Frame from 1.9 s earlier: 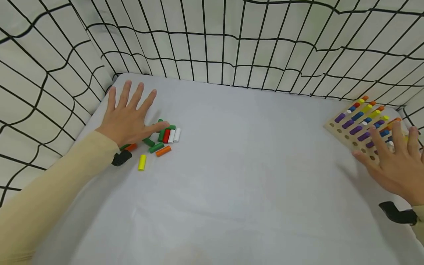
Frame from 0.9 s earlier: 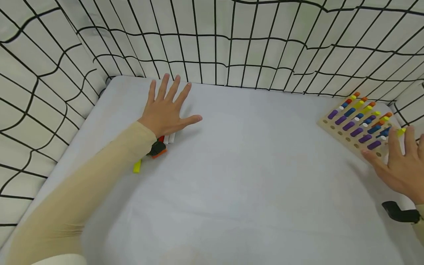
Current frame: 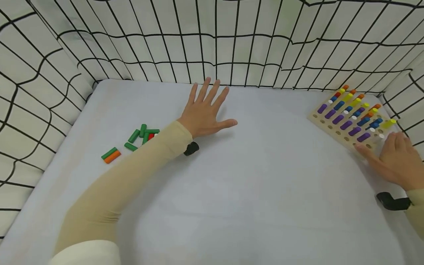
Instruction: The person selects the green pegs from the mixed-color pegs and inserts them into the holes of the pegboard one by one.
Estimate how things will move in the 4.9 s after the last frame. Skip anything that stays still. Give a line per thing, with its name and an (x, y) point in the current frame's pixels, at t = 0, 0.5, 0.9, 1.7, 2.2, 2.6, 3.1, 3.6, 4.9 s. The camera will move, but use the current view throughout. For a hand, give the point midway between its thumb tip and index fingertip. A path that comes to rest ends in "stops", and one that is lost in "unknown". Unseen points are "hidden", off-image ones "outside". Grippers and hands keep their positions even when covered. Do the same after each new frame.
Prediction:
wooden pegboard with colored pegs: (348, 120) (348, 120) (348, 120) (341, 125) (334, 128) (331, 128) (323, 128) (316, 129) (295, 136)
left hand: (224, 105) (248, 106) (261, 103) (300, 121) (302, 128) (300, 129) unknown
right hand: (366, 140) (357, 142) (355, 141) (349, 146) (340, 149) (335, 150) (326, 152) (335, 145) (308, 137)

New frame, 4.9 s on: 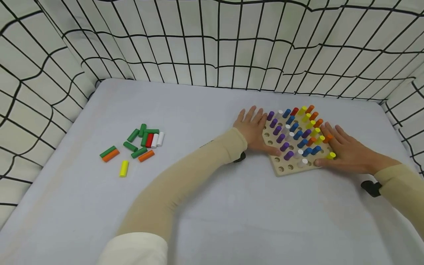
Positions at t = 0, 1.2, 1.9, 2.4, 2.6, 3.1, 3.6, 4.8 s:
wooden pegboard with colored pegs: (295, 141) (271, 142) (253, 145) (241, 145) (235, 146) (227, 146) stops
left hand: (263, 133) (248, 152) (228, 154) (216, 155) (211, 156) (202, 158) (197, 153) (177, 127)
right hand: (309, 143) (285, 153) (265, 156) (253, 158) unknown

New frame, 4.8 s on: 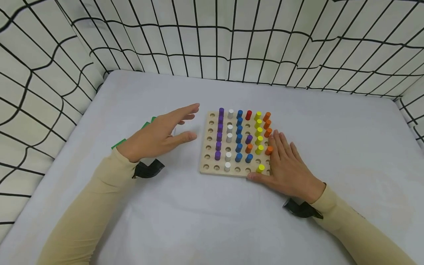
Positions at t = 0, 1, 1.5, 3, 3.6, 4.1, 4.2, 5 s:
green peg: (144, 129) (144, 129) (144, 129) (146, 126) (143, 125) (144, 123) (144, 123) (150, 119)
left hand: (191, 121) (156, 107) (148, 116) (142, 126) (140, 121) (140, 118) (140, 118) (145, 115)

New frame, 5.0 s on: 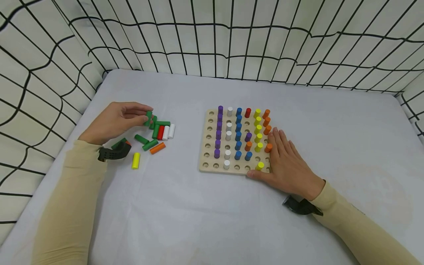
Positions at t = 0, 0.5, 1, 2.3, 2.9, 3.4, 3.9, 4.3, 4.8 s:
green peg: (148, 119) (152, 117) (158, 115) (185, 102) (194, 98) (198, 94) (204, 96) (206, 101) (208, 104)
left hand: (143, 114) (146, 114) (153, 111) (179, 98) (188, 95) (193, 90) (198, 93) (199, 97) (201, 101)

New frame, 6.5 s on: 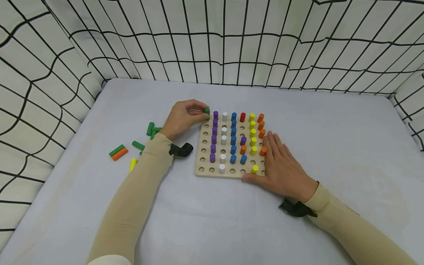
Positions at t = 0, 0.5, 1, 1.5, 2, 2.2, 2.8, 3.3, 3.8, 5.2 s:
left hand: (200, 113) (200, 114) (200, 114) (198, 111) (196, 108) (193, 107) (186, 105) (176, 106) (166, 110) (146, 118)

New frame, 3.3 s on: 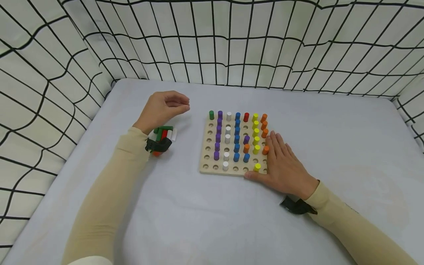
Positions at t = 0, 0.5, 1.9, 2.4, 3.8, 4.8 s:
left hand: (182, 106) (172, 109) (154, 117) (153, 120) (150, 125) (150, 129)

